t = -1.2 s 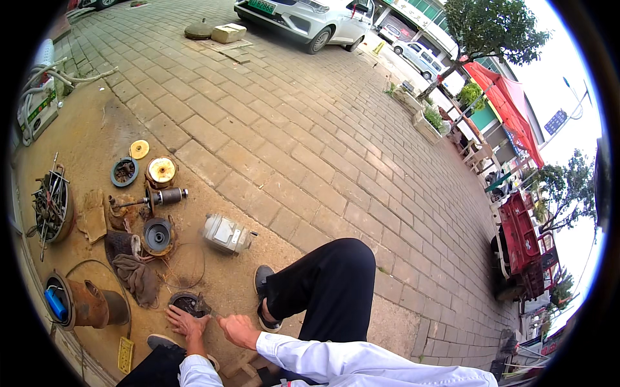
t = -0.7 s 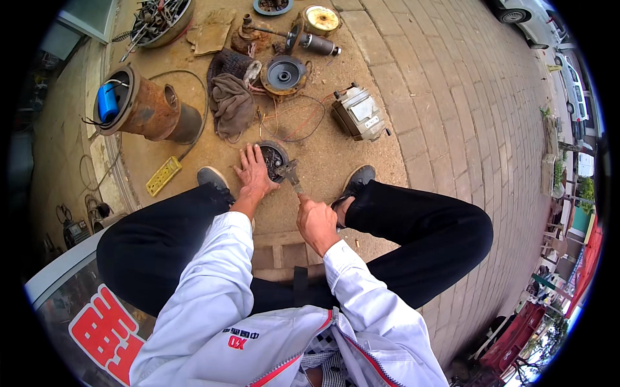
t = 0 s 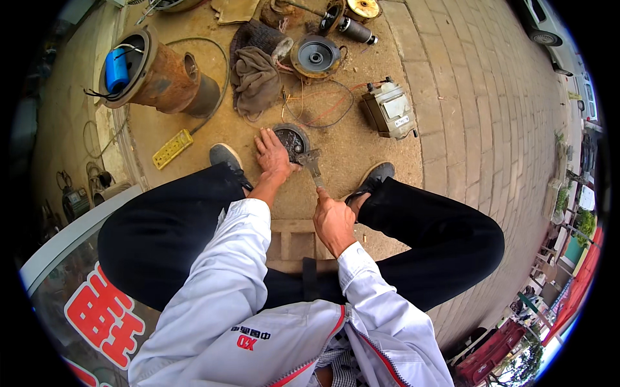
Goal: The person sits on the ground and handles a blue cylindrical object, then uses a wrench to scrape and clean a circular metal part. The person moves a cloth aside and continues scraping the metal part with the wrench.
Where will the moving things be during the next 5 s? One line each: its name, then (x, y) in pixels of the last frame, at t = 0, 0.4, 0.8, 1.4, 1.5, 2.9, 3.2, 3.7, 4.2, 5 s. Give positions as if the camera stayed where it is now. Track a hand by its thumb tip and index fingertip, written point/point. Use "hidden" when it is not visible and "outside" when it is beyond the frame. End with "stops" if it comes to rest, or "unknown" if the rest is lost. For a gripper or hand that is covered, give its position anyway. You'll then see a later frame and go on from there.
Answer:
metal hammer-like hand tool: (315, 170) (313, 158) (311, 153) (317, 169) (316, 168) (321, 171) (321, 170) (323, 169) (322, 162) (320, 171)
right hand: (322, 201)/(321, 186) (321, 189)/(320, 178) (319, 184)/(318, 173) (326, 199)/(324, 189) (325, 198)/(323, 188) (327, 201)/(325, 191) (328, 200)/(326, 190) (332, 199)/(329, 188) (331, 189)/(328, 179) (326, 196)/(326, 186)

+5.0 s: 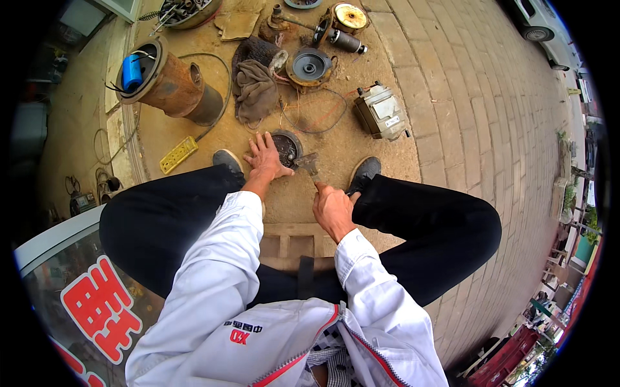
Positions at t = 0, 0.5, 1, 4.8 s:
left hand: (290, 174)/(264, 134) (265, 57)/outside (181, 191)/(126, 89) unknown

